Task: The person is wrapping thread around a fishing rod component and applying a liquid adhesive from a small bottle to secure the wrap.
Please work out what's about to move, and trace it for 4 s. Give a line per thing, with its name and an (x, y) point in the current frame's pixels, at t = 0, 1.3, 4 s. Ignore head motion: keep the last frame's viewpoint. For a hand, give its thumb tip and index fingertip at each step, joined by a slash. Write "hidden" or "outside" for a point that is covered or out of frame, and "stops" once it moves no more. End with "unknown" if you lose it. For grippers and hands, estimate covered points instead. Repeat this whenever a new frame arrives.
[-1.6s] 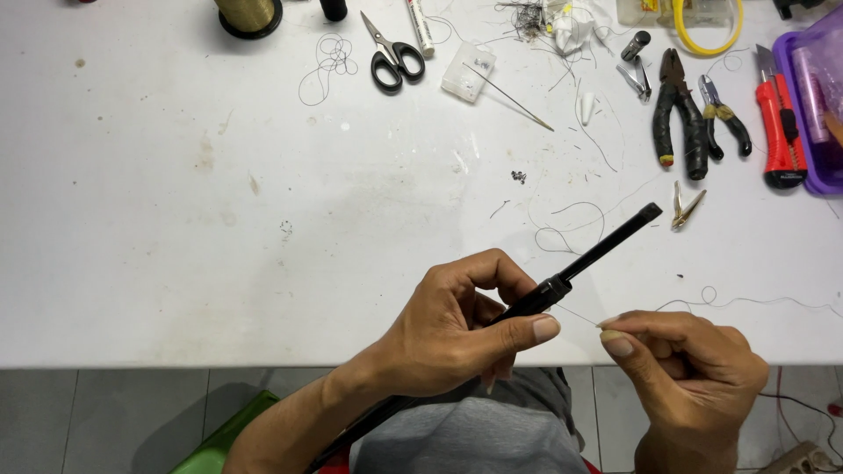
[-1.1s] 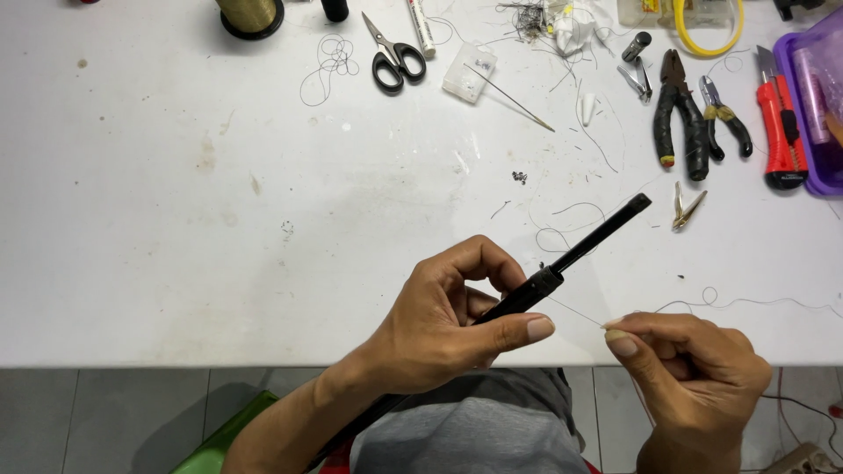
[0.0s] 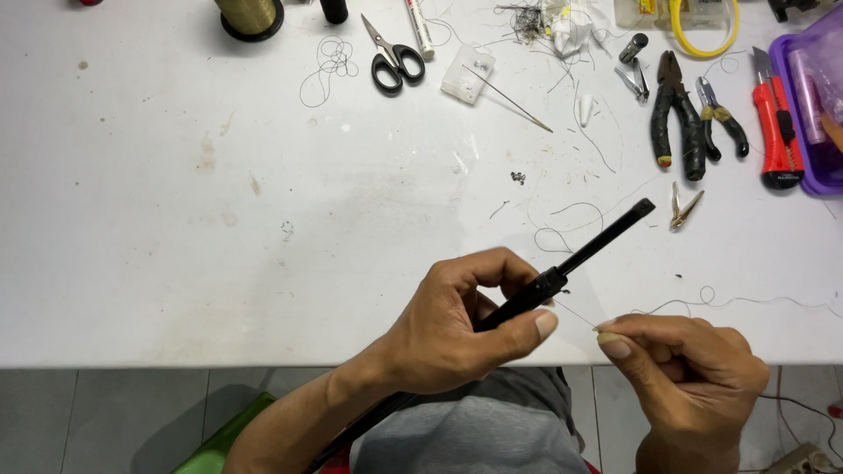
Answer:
black fishing rod section: (539, 288) (546, 294) (455, 231)
long black wrapping thread: (578, 316) (580, 313) (645, 264)
left hand: (550, 313)/(535, 319) (566, 317)/(521, 349) (473, 244)/(424, 287)
right hand: (602, 332)/(612, 323) (596, 323)/(603, 315) outside/(813, 237)

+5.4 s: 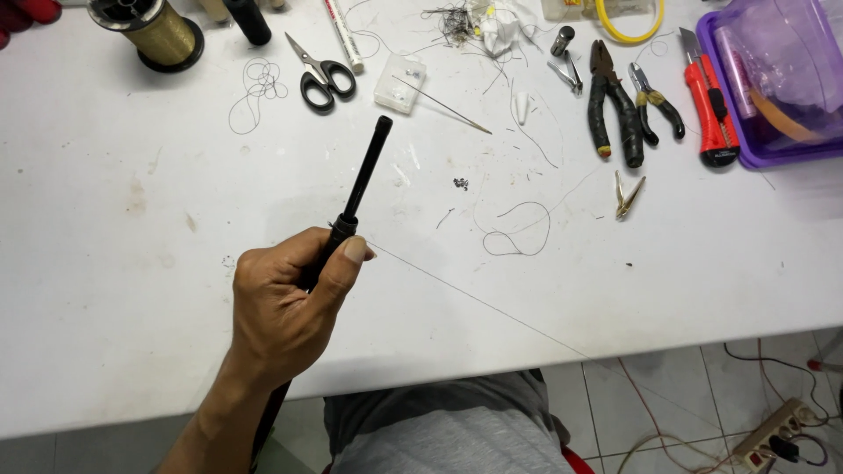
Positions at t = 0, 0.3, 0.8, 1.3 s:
long black wrapping thread: (487, 305) (468, 309) (446, 310) (440, 307)
left hand: (356, 245)/(367, 266) (349, 245)/(362, 267) (351, 249)/(353, 286) (367, 253)/(338, 302)
right hand: (838, 330)/outside (812, 315)/(820, 328) (773, 290)/(777, 304) unknown

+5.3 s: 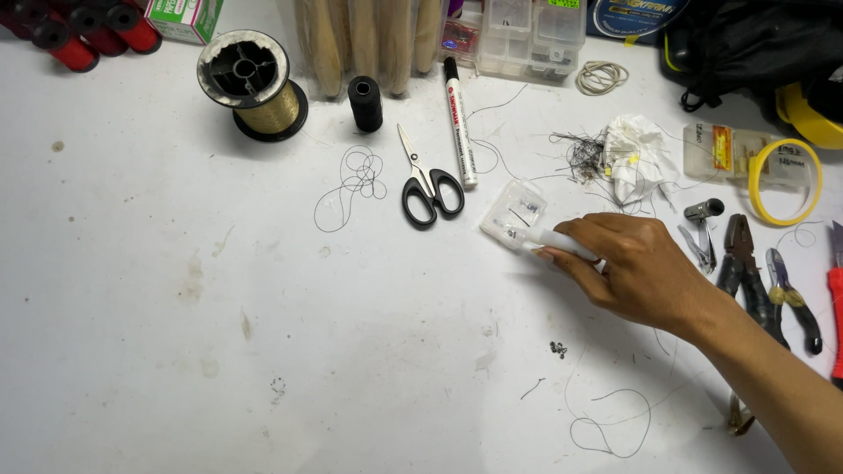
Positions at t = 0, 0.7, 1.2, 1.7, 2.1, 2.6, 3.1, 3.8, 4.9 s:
small white glue bottle: (564, 245) (598, 251) outside outside outside outside (613, 125) (571, 92) (566, 133)
long metal needle: (527, 221) (527, 221) (527, 221) (527, 221) (527, 221) (527, 221) (527, 221) (527, 221) (557, 240)
right hand: (551, 255)/(557, 247) (577, 271)/(563, 254) outside/(626, 445) outside outside outside (574, 133)/(599, 137) (544, 105)/(588, 89) (568, 290)/(580, 289)

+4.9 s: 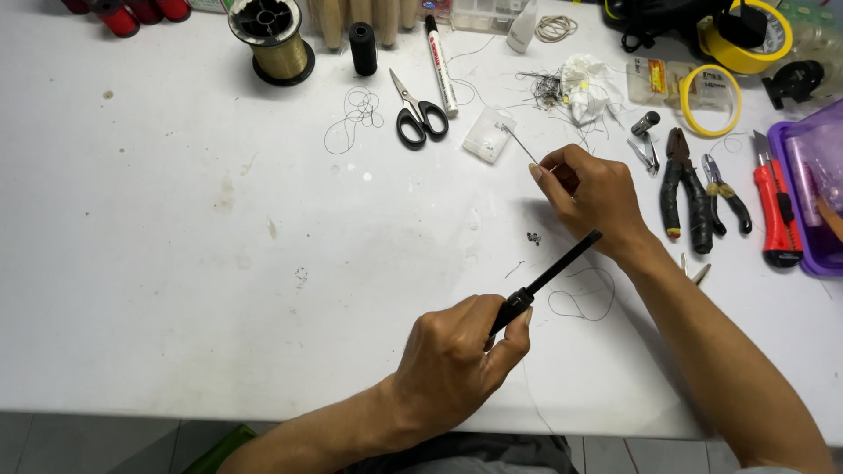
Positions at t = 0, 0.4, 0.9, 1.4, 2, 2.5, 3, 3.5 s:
long metal needle: (529, 155) (528, 161) (523, 154) (522, 156) (658, 328) (578, 366) (588, 373) (691, 253)
right hand: (536, 172)/(546, 173) (541, 168)/(545, 173) (533, 159)/(541, 164) (533, 160)/(540, 163) (675, 348)/(672, 355) (589, 378)/(608, 381) (604, 390)/(618, 384) (705, 268)/(710, 278)

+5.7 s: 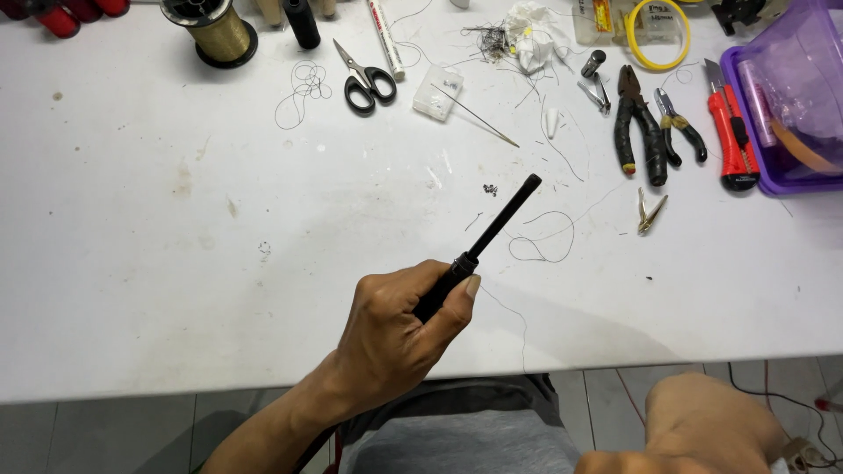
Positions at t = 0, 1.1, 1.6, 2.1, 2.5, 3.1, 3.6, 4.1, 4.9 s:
black fishing rod section: (457, 271) (467, 275) (471, 273) (481, 264) (460, 253) (450, 248) (456, 249) (467, 249) (488, 258)
long black wrapping thread: (520, 319) (512, 297) (516, 295) (518, 293) (539, 287) (516, 311) (516, 310) (524, 312) (519, 333)
left hand: (472, 284)/(443, 318) (477, 314)/(457, 287) (469, 298)/(448, 269) (468, 287)/(466, 267) (448, 277)/(448, 257) (441, 271)/(436, 251) (445, 272)/(443, 251) (456, 274)/(455, 253) (472, 284)/(473, 260)

